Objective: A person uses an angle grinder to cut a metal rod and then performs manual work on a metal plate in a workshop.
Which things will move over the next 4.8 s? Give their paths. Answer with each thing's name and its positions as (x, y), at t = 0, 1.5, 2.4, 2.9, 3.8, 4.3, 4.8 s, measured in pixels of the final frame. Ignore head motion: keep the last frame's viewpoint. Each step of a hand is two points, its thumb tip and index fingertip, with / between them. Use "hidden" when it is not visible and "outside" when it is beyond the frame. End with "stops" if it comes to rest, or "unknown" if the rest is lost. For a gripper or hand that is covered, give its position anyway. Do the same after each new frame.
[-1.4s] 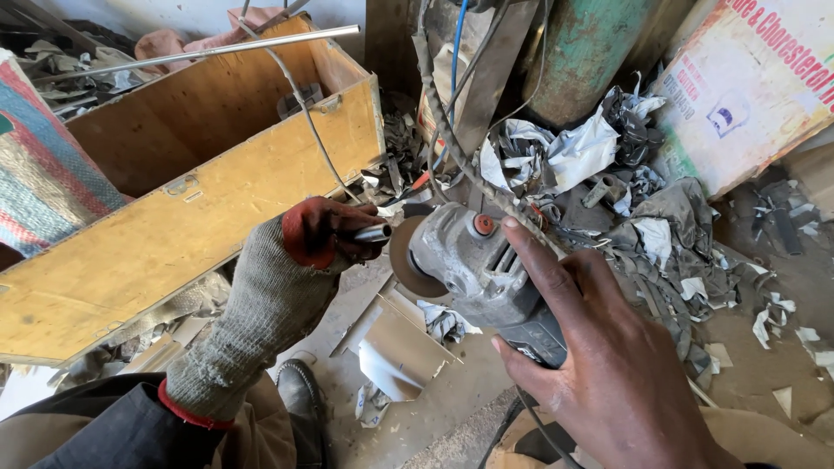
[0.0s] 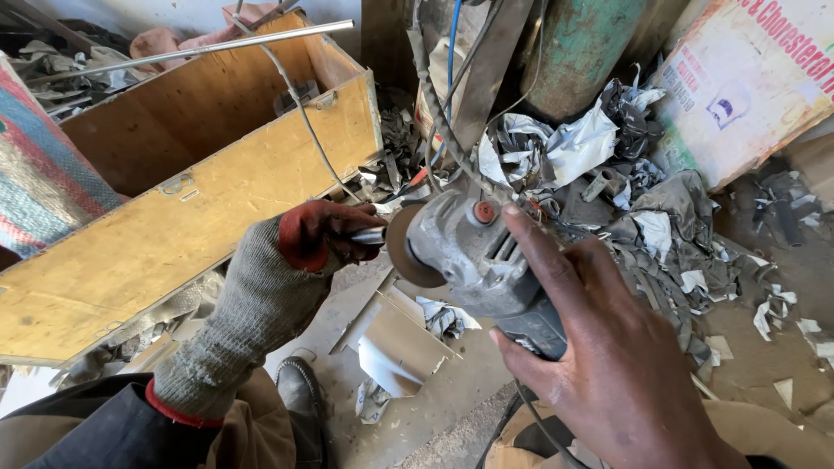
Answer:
right hand: (500, 342)/(513, 205) (502, 352)/(505, 213) (506, 346)/(516, 206) (507, 351)/(512, 211) (508, 353)/(514, 216) stops

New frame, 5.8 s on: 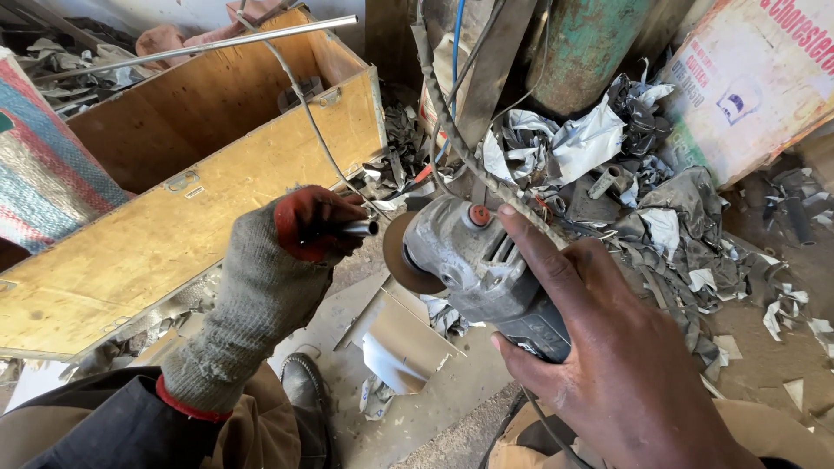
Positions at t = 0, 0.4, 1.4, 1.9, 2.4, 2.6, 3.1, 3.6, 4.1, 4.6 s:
grey angle grinder: (502, 285) (497, 289) (499, 294) (496, 286) (506, 268) (509, 269) (496, 288) (495, 300) stops
short metal tube: (348, 228) (350, 228) (351, 236) (351, 234) (337, 226) (331, 223) (362, 242) stops
left hand: (354, 239)/(352, 215) (350, 237)/(356, 213) (350, 241)/(358, 220) (346, 225)/(348, 215) (336, 223)/(340, 191) (319, 252)/(365, 208) (361, 254)/(372, 234) (344, 265)/(369, 232) (337, 251)/(371, 228) (358, 243)/(366, 219)
right hand: (499, 348)/(506, 205) (501, 354)/(500, 211) (507, 358)/(504, 214) (503, 349)/(510, 215) (500, 338)/(521, 201) (508, 346)/(521, 191) (487, 353)/(500, 209) (492, 362)/(494, 221) (498, 357)/(508, 215) (501, 358)/(508, 214)

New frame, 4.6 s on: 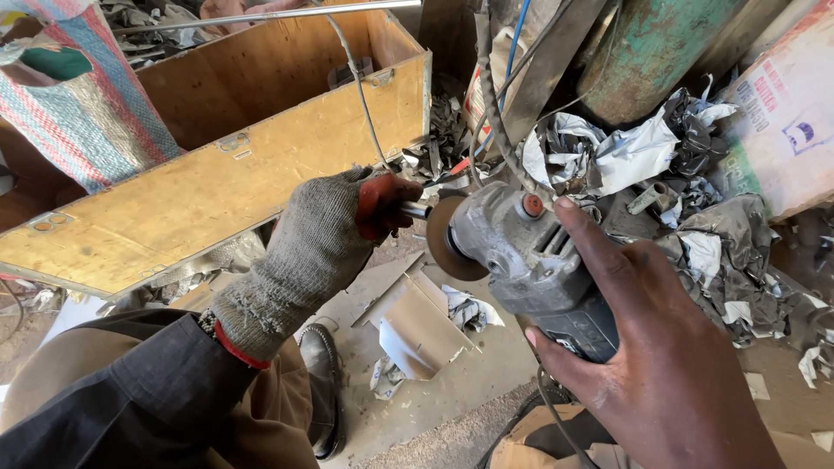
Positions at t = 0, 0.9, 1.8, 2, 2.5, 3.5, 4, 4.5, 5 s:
grey angle grinder: (545, 279) (549, 269) (533, 275) (552, 269) (557, 263) (561, 262) (560, 264) (593, 247) (563, 249)
short metal tube: (409, 210) (411, 212) (408, 212) (415, 211) (415, 215) (409, 210) (409, 208) (419, 199) (432, 213)
left hand: (406, 211)/(417, 189) (396, 223)/(416, 192) (387, 245)/(417, 225) (385, 241)/(413, 227) (386, 243)/(415, 227) (427, 228)/(415, 230) (429, 225)/(413, 231) (421, 220)/(401, 216) (413, 238)/(432, 236)
right hand: (537, 341)/(567, 197) (542, 332)/(571, 190) (526, 340)/(559, 193) (536, 330)/(580, 193) (535, 319)/(584, 181) (540, 322)/(590, 184) (532, 326)/(593, 181) (565, 307)/(627, 168) (545, 306)/(593, 171)

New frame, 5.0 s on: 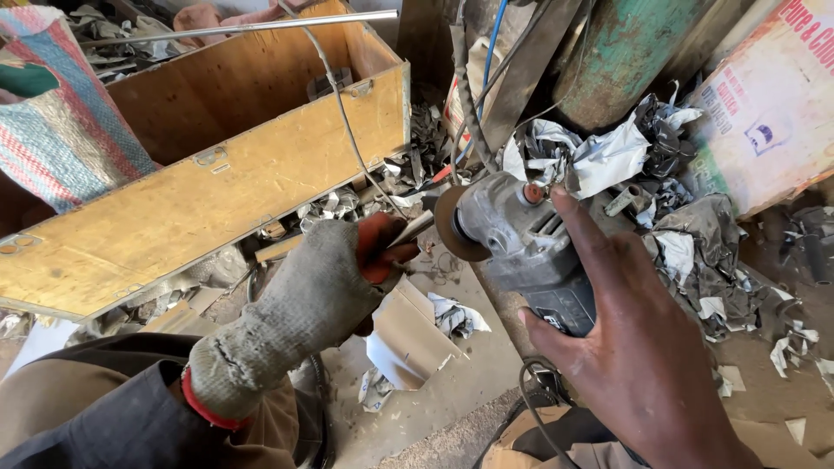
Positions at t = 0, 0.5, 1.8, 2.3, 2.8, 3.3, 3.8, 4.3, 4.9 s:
grey angle grinder: (537, 262) (535, 256) (544, 253) (547, 246) (564, 246) (571, 261) (621, 259) (624, 262) (744, 266)
short metal tube: (410, 229) (416, 228) (424, 223) (430, 232) (421, 238) (422, 217) (411, 210) (417, 231) (612, 329)
left hand: (392, 255)/(412, 251) (370, 272)/(412, 240) (389, 245)/(412, 263) (385, 234)/(405, 243) (412, 235)/(446, 271) (412, 233)/(464, 235) (411, 219)/(451, 201) (434, 233)/(431, 217) (648, 358)/(639, 350)
right hand: (522, 317)/(562, 186) (518, 313)/(561, 180) (525, 312)/(577, 176) (525, 305)/(587, 167) (532, 295)/(603, 165) (535, 301)/(604, 185) (584, 267)/(656, 179) (591, 268)/(642, 189) (802, 231)/(756, 217)

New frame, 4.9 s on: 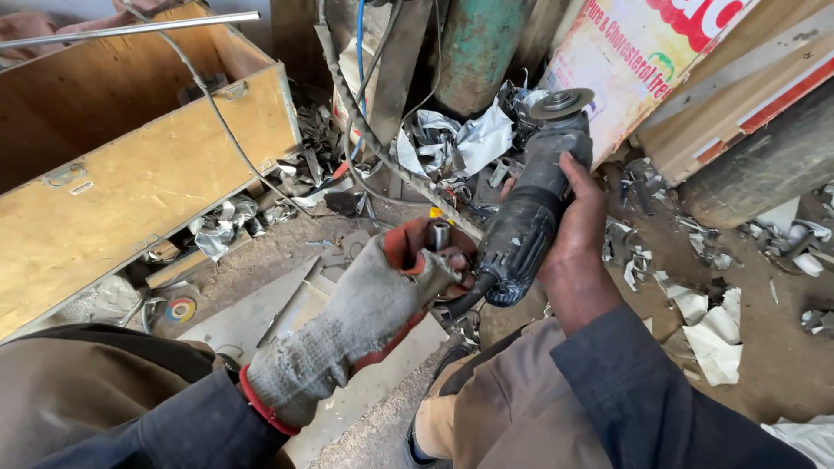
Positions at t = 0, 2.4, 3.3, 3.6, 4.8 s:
grey angle grinder: (540, 189) (594, 393) (571, 326) hidden hidden
short metal tube: (439, 241) (539, 244) (461, 288) hidden hidden
shiny metal plate with cut corners: (331, 325) (331, 325) (331, 325) (331, 325) (311, 296)
left hand: (465, 255)/(460, 253) (445, 249)/(461, 236) (463, 281)/(458, 284) (493, 311)/(475, 313) (298, 274)/(301, 269)
right hand: (562, 155)/(545, 154) (572, 414)/(598, 414) (503, 259)/(498, 253) (542, 329)/(539, 319) (285, 284)/(315, 270)

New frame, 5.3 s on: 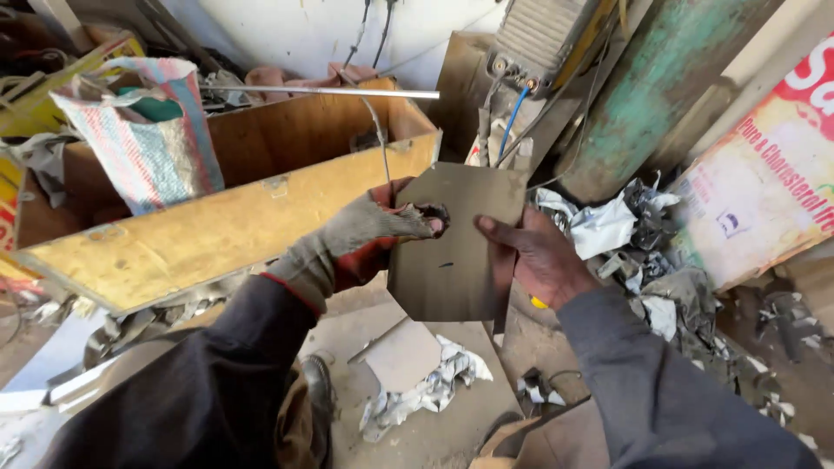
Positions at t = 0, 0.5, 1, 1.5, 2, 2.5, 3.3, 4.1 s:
shiny metal plate with cut corners: (456, 244) (462, 221) (447, 203) (429, 220) (418, 253) (415, 252) (430, 207) (434, 205)
left hand: (435, 221)/(441, 188) (439, 200)/(424, 178) (431, 197)/(421, 162) (400, 224)/(410, 217) (403, 234)/(416, 228) (408, 234)/(410, 236) (364, 223)/(383, 187) (396, 229)/(382, 186)
right hand: (473, 222)/(478, 219) (444, 212)/(474, 185) (465, 190)/(473, 166) (464, 164)/(477, 145) (460, 182)/(450, 175) (474, 174)/(473, 173) (448, 208)/(459, 179) (436, 226)/(449, 180)

